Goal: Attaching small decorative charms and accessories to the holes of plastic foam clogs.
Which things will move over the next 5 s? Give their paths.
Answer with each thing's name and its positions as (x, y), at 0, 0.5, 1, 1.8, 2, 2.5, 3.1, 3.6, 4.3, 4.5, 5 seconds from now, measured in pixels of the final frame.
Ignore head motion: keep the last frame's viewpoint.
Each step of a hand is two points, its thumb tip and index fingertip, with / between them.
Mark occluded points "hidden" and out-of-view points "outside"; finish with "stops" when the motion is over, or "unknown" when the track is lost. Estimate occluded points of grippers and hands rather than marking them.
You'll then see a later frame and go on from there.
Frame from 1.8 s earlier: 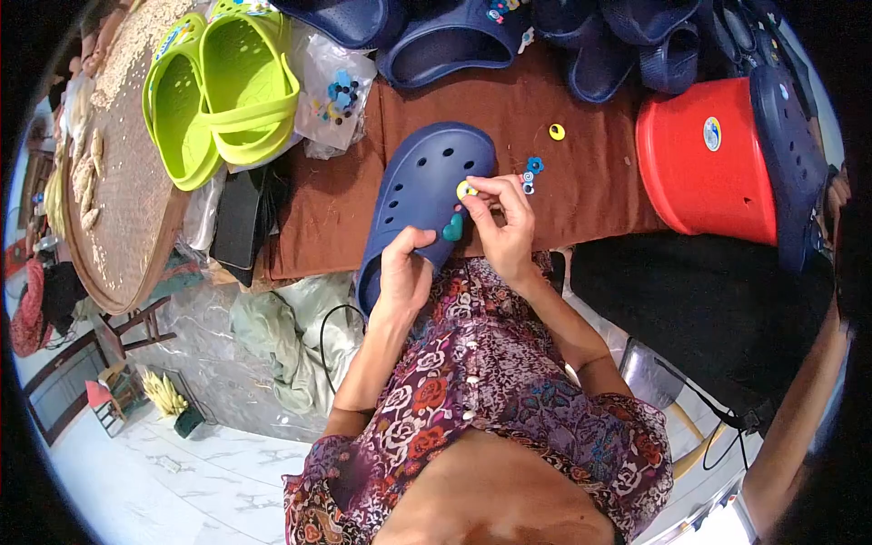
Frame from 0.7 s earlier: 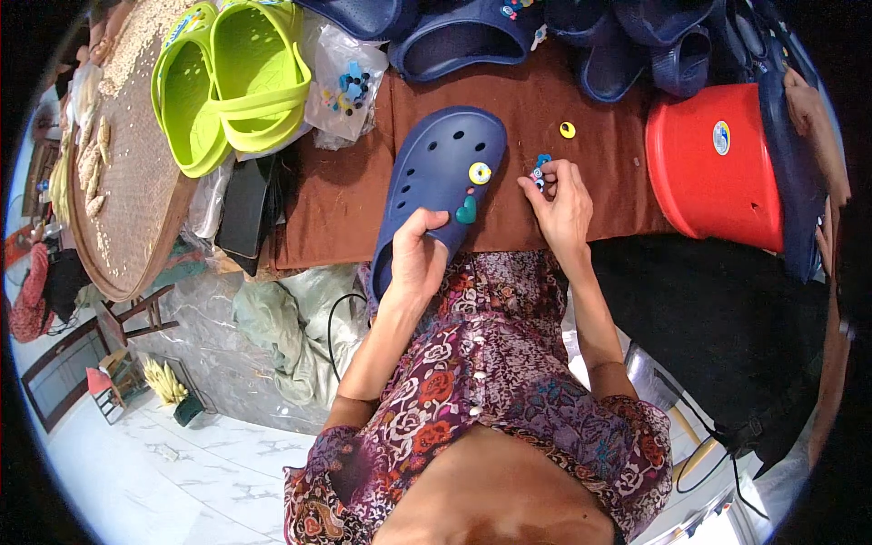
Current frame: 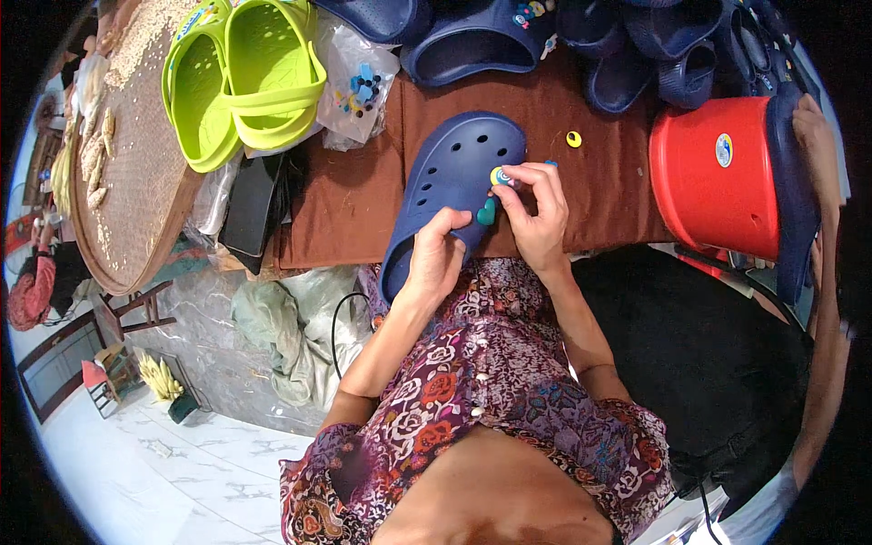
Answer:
large navy clog: (451, 189) (443, 187) (451, 186) (438, 165) (436, 163) (430, 163) (420, 168) (440, 171) (437, 187) stops
pink and white round charm: (505, 177) (499, 168) (491, 180) (477, 160) (474, 157) (468, 159) (464, 157) (473, 173) (474, 181) stops
left hand: (462, 211)/(473, 194) (452, 198)/(466, 186) (457, 194)/(468, 183) (444, 174)/(452, 168) (440, 174)/(448, 168) (437, 189)/(447, 180) (445, 192)/(452, 182) (440, 195)/(448, 184) (433, 199)/(444, 189) (434, 203)/(444, 194) (437, 191)/(448, 178)
right hand: (500, 187)/(508, 170) (502, 178)/(501, 164) (497, 192)/(495, 175) (490, 193)/(486, 158) (493, 190)/(497, 164) (461, 188)/(473, 179) (460, 184)/(472, 187) (476, 174)/(490, 170) (558, 183)/(558, 177) (558, 191)/(559, 184) (540, 186)/(544, 180)

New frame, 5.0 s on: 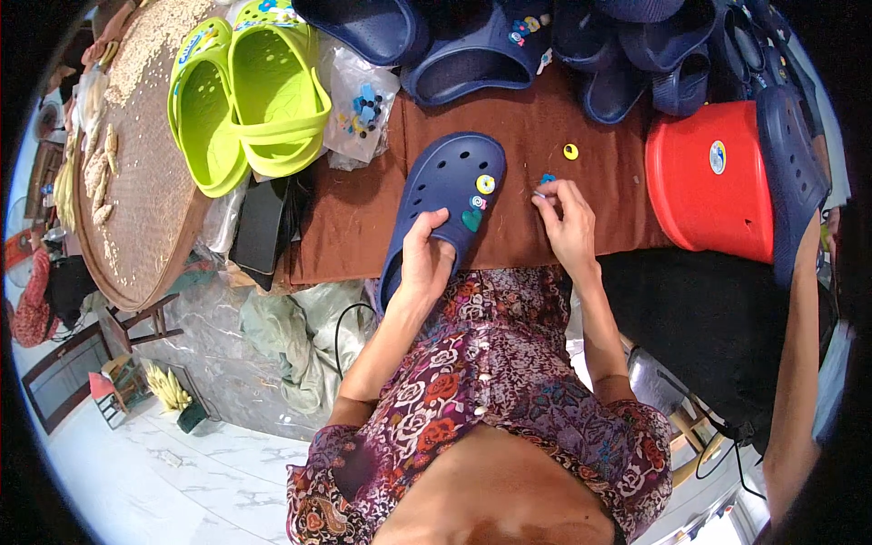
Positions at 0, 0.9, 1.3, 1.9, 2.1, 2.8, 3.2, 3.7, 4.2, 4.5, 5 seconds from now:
pink and white round charm: (478, 203) (482, 204) (487, 208) (483, 205) (483, 209) (485, 208) (496, 217) (499, 223) (498, 225) (502, 228) (501, 232)
small white charm: (540, 198) (485, 167) (492, 169) (489, 168) (494, 174) (495, 173) (507, 183) (512, 191) (515, 195) (517, 197) (519, 203)
blue flower charm: (548, 178) (548, 178) (548, 178) (548, 178) (548, 178) (547, 178) (502, 156) (500, 168) (503, 176) (507, 178) (512, 187)
left hand: (440, 208)/(450, 195) (448, 215)/(460, 200) (456, 222)/(466, 208) (449, 215)/(462, 202) (447, 214)/(458, 199) (435, 209)/(448, 189) (451, 219)/(459, 198) (462, 223)/(470, 203) (464, 227)/(471, 209) (468, 232)/(473, 212) (475, 242)/(471, 217)
right hand: (538, 199)/(542, 192) (491, 173)/(488, 160) (492, 173)/(489, 135) (488, 172)/(485, 136) (526, 153)/(520, 135) (545, 182)/(552, 170) (508, 166)/(511, 155) (508, 174)/(512, 165) (509, 183)/(515, 172) (511, 182)/(514, 159) (510, 192)/(503, 144)

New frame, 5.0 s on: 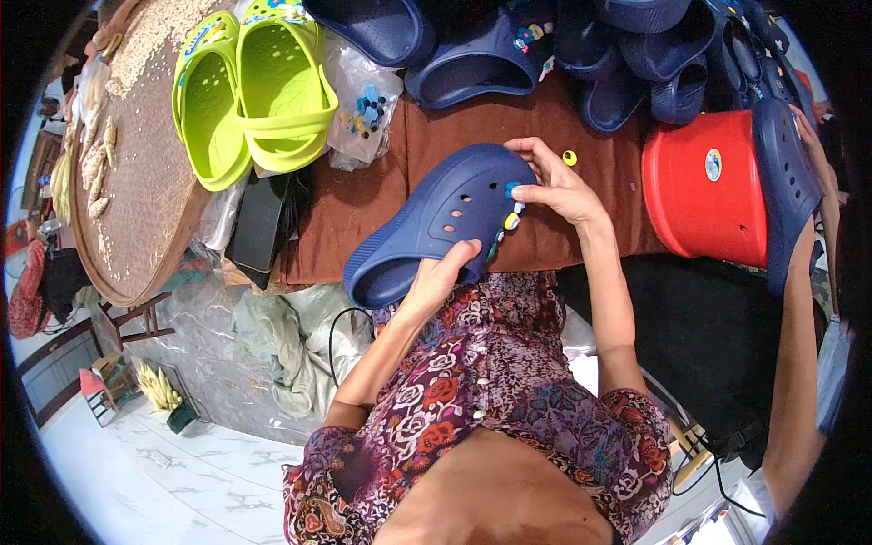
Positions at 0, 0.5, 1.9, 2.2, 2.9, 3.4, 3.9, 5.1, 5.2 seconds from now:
large navy clog: (439, 221) (440, 217) (437, 224) (433, 224) (430, 222) (434, 228) (417, 238) outside outside
pink and white round charm: (500, 236) (490, 237) (499, 240) (499, 241) (495, 242) (484, 252) (482, 252) outside outside
small white charm: (519, 207) (515, 209) (521, 213) (521, 211) (519, 215) (512, 227) (507, 228) hidden hidden
blue flower charm: (512, 191) (506, 191) (515, 200) (516, 199) (516, 203) (508, 210) (504, 215) hidden hidden
yellow round charm: (570, 158) (570, 158) (499, 184) (497, 185) (500, 190) (491, 196) (488, 202) outside hidden
left hand: (474, 244)/(470, 221) (457, 233)/(461, 210) (468, 238)/(472, 215) (471, 238)/(468, 207) (471, 240)/(472, 216) (452, 243)/(461, 205) (467, 249)/(468, 218) (387, 159)/(419, 72) (346, 160)/(343, 101)
right hand: (509, 196)/(503, 149) (509, 193)/(506, 152) (503, 189)/(501, 180) (500, 185)/(497, 176) (495, 186)/(482, 148) (486, 200)/(465, 159) (481, 204)/(460, 160) (466, 99)/(469, 46) (458, 55)/(446, 25)

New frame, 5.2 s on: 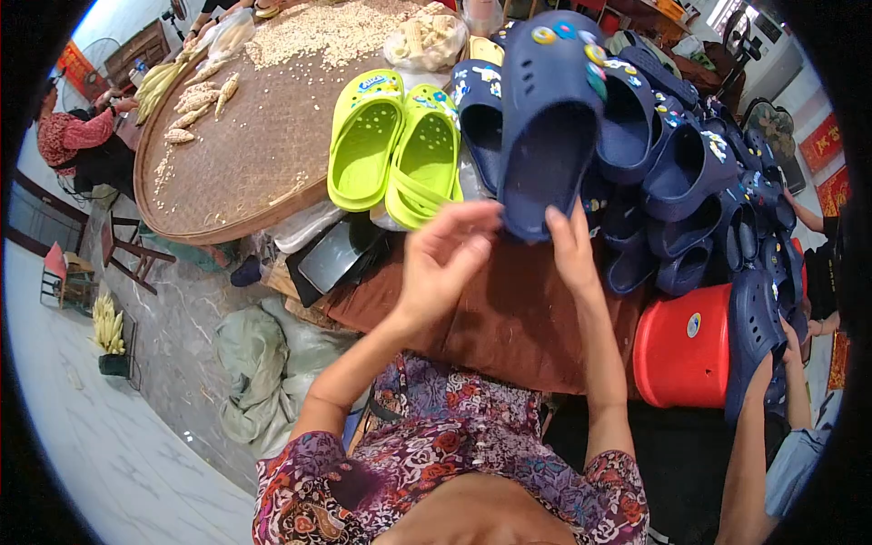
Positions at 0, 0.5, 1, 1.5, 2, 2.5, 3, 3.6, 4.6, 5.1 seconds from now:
large navy clog: (550, 123) (508, 96) (511, 106) stops
yellow round charm: (544, 35) hidden hidden hidden hidden hidden hidden (495, 44) stops
clear plastic bag of charms: (459, 212) (459, 212) (459, 212) (457, 209) (458, 204) (461, 194) (467, 214) stops
small navy clog with assorted charms: (543, 213) (543, 213) (543, 213) (543, 213) (543, 213) (543, 213) (543, 213) (540, 220) (518, 249) (503, 259)
small navy clog with lettering charm: (631, 264) (631, 264) (631, 264) (631, 264) (631, 264) (631, 264) (631, 264) (631, 264) (605, 273) (564, 306)
left hand: (477, 238)/(487, 203) (399, 207)/(395, 168) (416, 231)/(408, 167) (393, 222)/(384, 160) (397, 221)/(383, 159) (400, 228)/(390, 167) (400, 236)/(393, 163) (482, 272)/(499, 241) (499, 285)/(510, 248) (497, 310)/(514, 275)
right hand: (549, 205)/(546, 181) (549, 114)/(522, 126) (546, 159)/(529, 160) (431, 250)/(475, 205) (470, 229)/(490, 211) (431, 238)/(464, 207) (495, 254)/(508, 225) (569, 244)/(578, 210) (562, 301)/(568, 293) (519, 369)/(523, 361)

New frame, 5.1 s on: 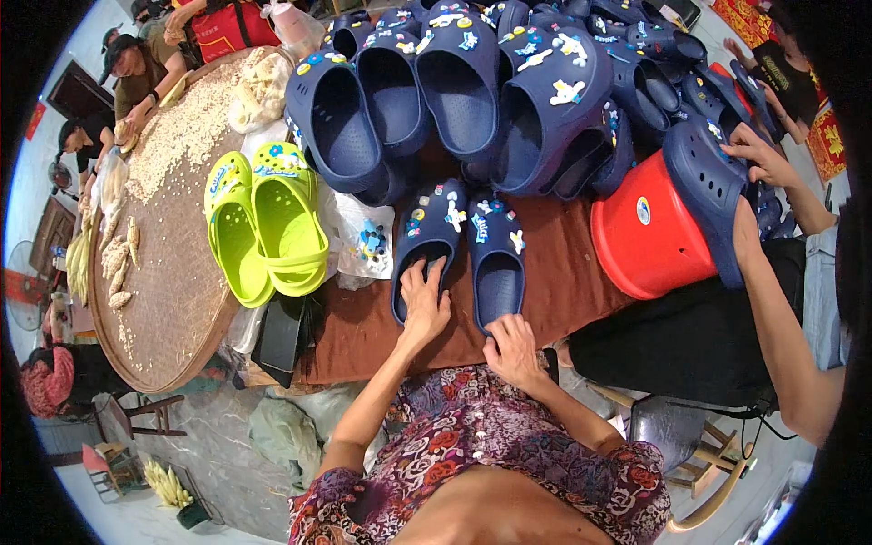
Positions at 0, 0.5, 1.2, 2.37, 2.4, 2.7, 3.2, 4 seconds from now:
small navy clog with assorted charms: (428, 245) (426, 263) (420, 276) (410, 269) (411, 265) (412, 276) stops
small navy clog with lettering charm: (496, 263) (497, 263) (475, 282) (460, 268) (462, 268) (467, 275) stops
white cartoon dog charm: (518, 241) (519, 245) (499, 269) (480, 244) (481, 243) (484, 250) (491, 263) (490, 266)
blue flower charm with yellow center: (484, 207) (483, 213) (468, 229) (451, 213) (453, 212) (459, 217) (462, 225) (459, 229)
left hand: (444, 295)/(440, 258) (452, 312)/(441, 277) (455, 324)/(437, 283) (419, 317)/(415, 294) (418, 313)/(414, 291) (436, 267)/(432, 240) (468, 253)/(446, 234) (458, 249)/(447, 242)
right hand: (491, 337)/(490, 328) (519, 284)/(532, 255) (492, 314)/(506, 279) (482, 239)/(491, 236) (480, 239)/(490, 236) (481, 248)/(499, 239) (477, 237)/(492, 226) (500, 236)/(500, 230)

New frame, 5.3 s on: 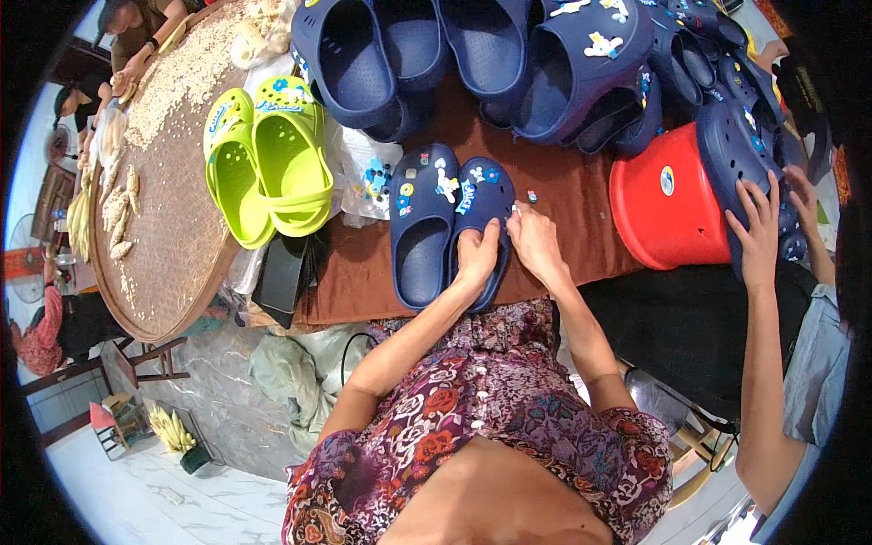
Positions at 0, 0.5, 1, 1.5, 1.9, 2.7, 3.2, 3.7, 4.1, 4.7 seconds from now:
blue flower charm with yellow center: (477, 174) (490, 178) (489, 178) (490, 178) hidden hidden hidden (506, 179) (500, 181) hidden
left hand: (495, 215)/(502, 234) (498, 217)/(506, 222) (488, 219)/(497, 195) stops
right hand: (512, 212)/(519, 208) (516, 186)/(524, 169) (493, 190)/(489, 168) (491, 188)/(486, 166) (484, 178)/(483, 166) (490, 182)/(484, 166) (490, 179)/(492, 174) (531, 178)/(533, 176) (496, 188)/(508, 168) (523, 175)/(524, 166)

